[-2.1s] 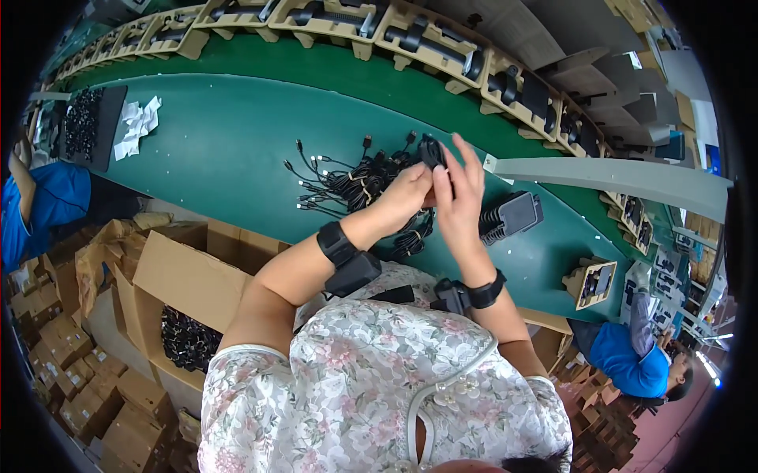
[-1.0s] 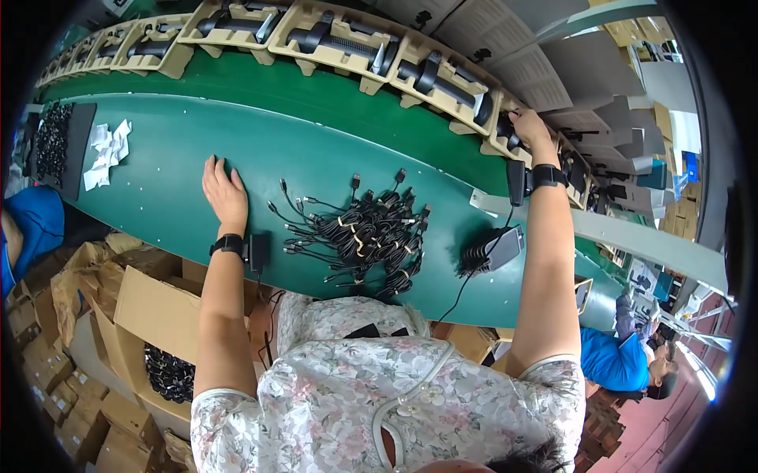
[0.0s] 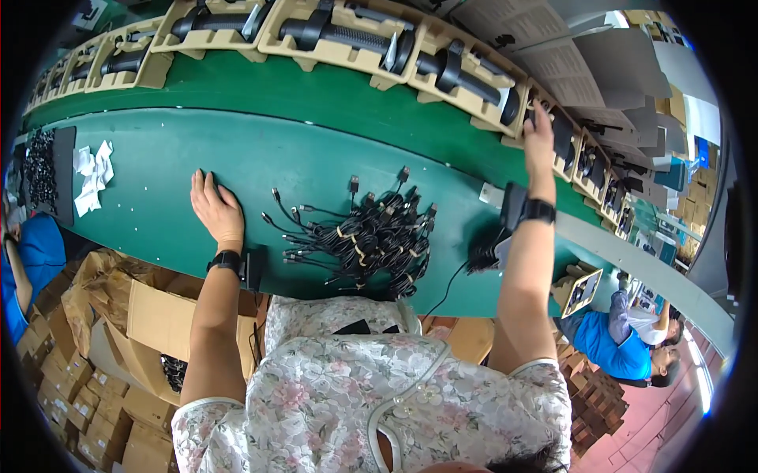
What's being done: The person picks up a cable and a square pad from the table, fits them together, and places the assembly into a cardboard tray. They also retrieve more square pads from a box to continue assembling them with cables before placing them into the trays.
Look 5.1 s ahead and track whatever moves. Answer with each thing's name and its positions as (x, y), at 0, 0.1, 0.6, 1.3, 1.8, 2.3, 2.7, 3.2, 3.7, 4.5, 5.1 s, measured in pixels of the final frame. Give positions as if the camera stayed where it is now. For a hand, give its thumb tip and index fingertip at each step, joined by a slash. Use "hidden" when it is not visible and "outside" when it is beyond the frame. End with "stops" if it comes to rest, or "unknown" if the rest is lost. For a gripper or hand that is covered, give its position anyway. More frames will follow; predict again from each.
coiled black USB cable: (531, 116) (536, 116) (548, 124) (567, 154) (567, 154) (567, 154) (567, 154) (567, 154) (567, 154) (567, 154) hidden
coiled black USB cable: hidden hidden hidden hidden hidden hidden hidden (303, 249) (251, 277) (338, 286) (533, 100)
stack of dark square pads: (488, 246) (488, 246) (488, 246) (485, 242) (457, 236) stops
dark square pad: hidden hidden hidden hidden (470, 249) (496, 163) (522, 86) (566, 141) stops
left hand: (220, 184)/(209, 170) (221, 183)/(210, 169) (228, 180)/(218, 164) (263, 186)/(264, 163) (438, 240)/(438, 216) (430, 197)/(438, 213) (288, 184)/(290, 184) (312, 223)/(303, 210) (328, 212)/(323, 188) (389, 239)/(386, 239) (322, 184)/(321, 168)
right hand: (529, 112)/(537, 102) (531, 110)/(537, 97) (544, 119)/(547, 115) (488, 226)/(514, 226) (477, 228)/(481, 222) (513, 157)/(510, 152) (538, 89)/(541, 94) (420, 145)/(430, 143) (338, 223)/(338, 189) (382, 250)/(373, 209) (533, 90)/(541, 99)

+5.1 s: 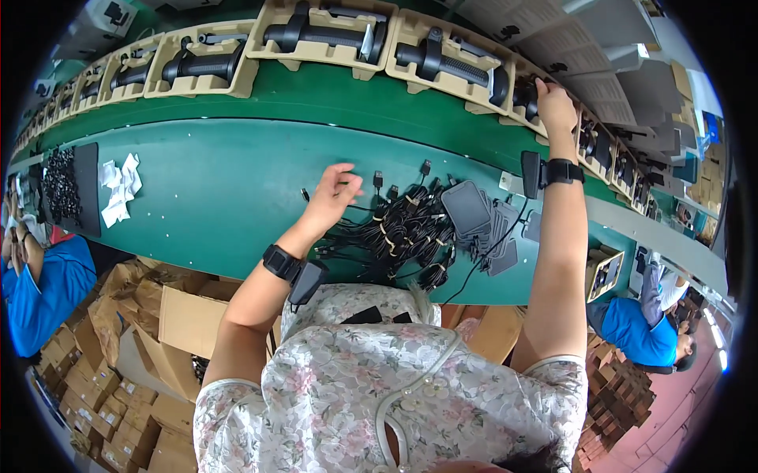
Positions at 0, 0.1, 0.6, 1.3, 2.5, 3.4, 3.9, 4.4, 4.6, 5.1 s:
coiled black USB cable: (539, 90) (530, 90) (534, 89) (553, 138) stops
coiled black USB cable: hidden hidden hidden hidden hidden (342, 227) (368, 283) (508, 143) (523, 91) (506, 69)
dark square pad: hidden hidden hidden (466, 205) (515, 78) (552, 108) stops
left hand: (357, 181)/(354, 167) (354, 180)/(350, 168) (363, 189)/(358, 175) (377, 211)/(374, 198) (325, 202)/(319, 189) (364, 190)/(367, 186) (373, 223)/(380, 225) (368, 192)/(368, 175) (354, 200)/(353, 185) (346, 203)/(347, 188)
right hand: (539, 80)/(547, 87) (530, 78)/(542, 86) (534, 81)/(534, 80) (512, 124)/(520, 111) (537, 65)/(543, 59) (382, 197)/(379, 183) (444, 190)/(429, 186) (497, 122)/(511, 112) (517, 85)/(523, 87) (506, 63)/(512, 69)

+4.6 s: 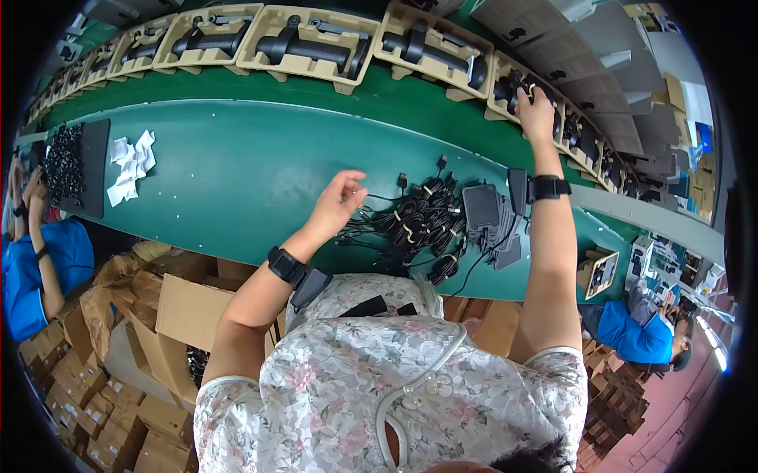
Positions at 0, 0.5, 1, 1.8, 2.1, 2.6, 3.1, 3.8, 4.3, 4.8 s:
coiled black USB cable: (526, 91) (511, 77) (520, 78) (556, 119) stops
coiled black USB cable: hidden hidden hidden (397, 204) (387, 202) (420, 148) (411, 211) (505, 67) (452, 39) (468, 45)
left hand: (364, 191)/(363, 177) (355, 196)/(355, 182) (385, 205)/(385, 191) (384, 206)/(378, 202) (382, 193)/(379, 185) (395, 177)/(402, 175) (406, 195)/(399, 214) (313, 171)/(313, 163) (319, 181)/(321, 172) (317, 180)/(319, 170)
right hand: (518, 91)/(524, 93) (508, 72)/(513, 78) (515, 74)/(524, 76) (446, 190)/(448, 183) (386, 212)/(383, 184) (425, 155)/(412, 152) (411, 214)/(403, 173) (500, 65)/(507, 73) (451, 49)/(461, 44) (459, 53)/(460, 47)

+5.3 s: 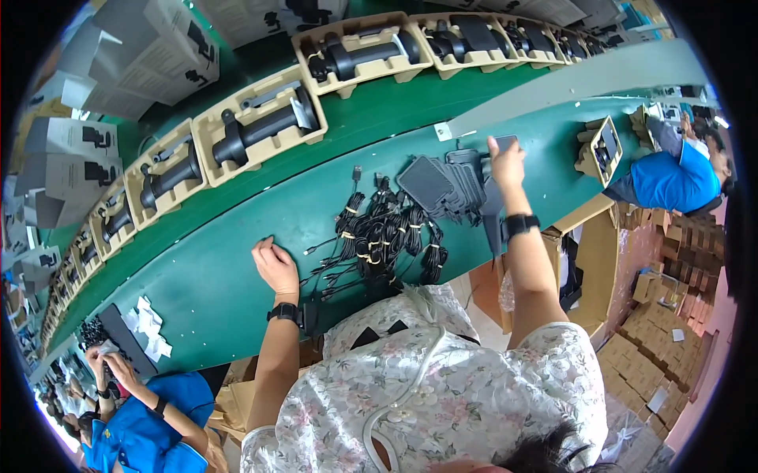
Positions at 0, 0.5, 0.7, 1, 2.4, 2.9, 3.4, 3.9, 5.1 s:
dark square pad: (505, 145) (494, 148) (493, 149) (514, 125) (383, 60) stops
dark square pad: hidden hidden hidden hidden hidden hidden hidden (369, 207) (312, 92)
dark square pad: hidden hidden hidden hidden (400, 193) (404, 198) (403, 189) (403, 256) (195, 176)
left hand: (273, 247)/(269, 240) (275, 240)/(272, 229) (293, 230)/(291, 219) (299, 233)/(299, 223) (386, 202)/(367, 182) (389, 210)/(378, 192) (394, 221)/(388, 211) (359, 240)/(353, 240) (203, 184)/(201, 190)
right hand: (483, 140)/(502, 138) (479, 145)/(508, 144) (483, 155)/(506, 139) (518, 99)/(523, 86) (533, 85)/(528, 86) (441, 181)/(440, 174) (431, 195)/(427, 193) (402, 226)/(402, 202) (341, 60)/(346, 59)

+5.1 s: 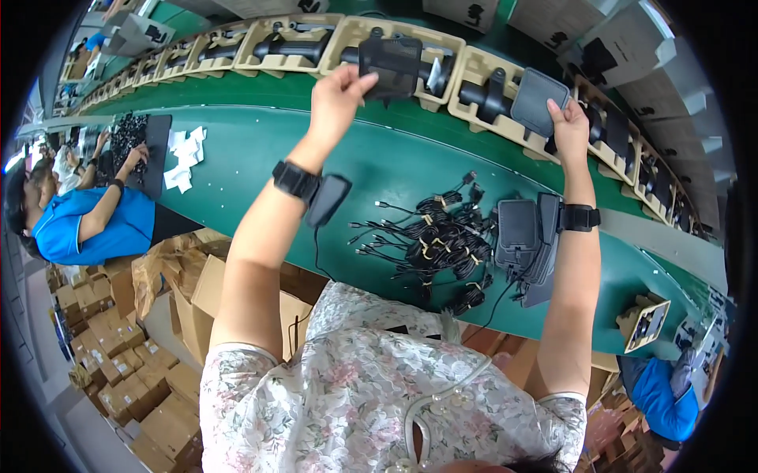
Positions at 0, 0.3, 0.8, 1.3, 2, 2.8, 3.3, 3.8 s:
coiled black USB cable: hidden hidden hidden hidden (444, 239) (512, 239) (469, 227) (469, 201)
coiled black USB cable: hidden hidden hidden (444, 197) (430, 181) (443, 226) (405, 189) (420, 193)
dark square pad: (539, 102) (542, 106) (546, 108) (547, 112) (565, 131) stops
dark square pad: (390, 67) (406, 49) (426, 47) (439, 66) (445, 70) stops
left hand: (378, 81)/(369, 85) (392, 49)/(381, 45) (421, 47)/(405, 46) (431, 78)/(445, 55) (429, 191)/(425, 175) (461, 231)/(470, 216) (426, 188)/(426, 174) (444, 200)/(450, 197)
right hand: (552, 96)/(553, 99) (550, 109)/(564, 118) (556, 110)/(568, 122) (552, 114)/(572, 115) (446, 262)/(435, 236) (532, 220)/(510, 220) (484, 214)/(467, 218) (457, 187)/(476, 155)

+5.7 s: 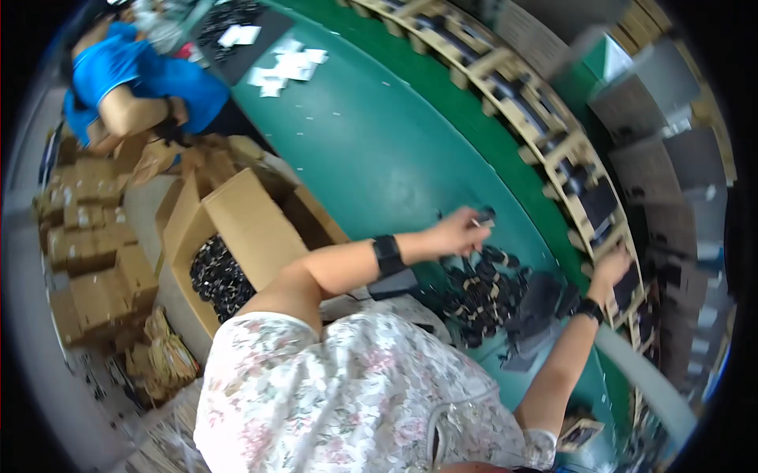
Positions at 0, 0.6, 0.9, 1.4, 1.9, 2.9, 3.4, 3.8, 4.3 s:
coiled black USB cable: (618, 246) (618, 273) stops
coiled black USB cable: (483, 220) (520, 234) (524, 231) (498, 228) (613, 193) (594, 188) (587, 197) stops
left hand: (488, 232)/(485, 227) (506, 243)/(515, 233) (521, 227)/(528, 229) (497, 227)/(497, 230) (444, 148)/(443, 137) (416, 139)/(420, 134) (425, 147)/(431, 139) (519, 284)/(545, 288) (521, 259)/(541, 258)
right hand: (616, 246)/(622, 237) (515, 250)/(524, 226) (527, 234)/(554, 217) (491, 236)/(509, 205) (612, 192)/(621, 190) (593, 181)/(597, 187) (580, 240)/(582, 242) (508, 316)/(529, 315) (529, 298)/(550, 301)

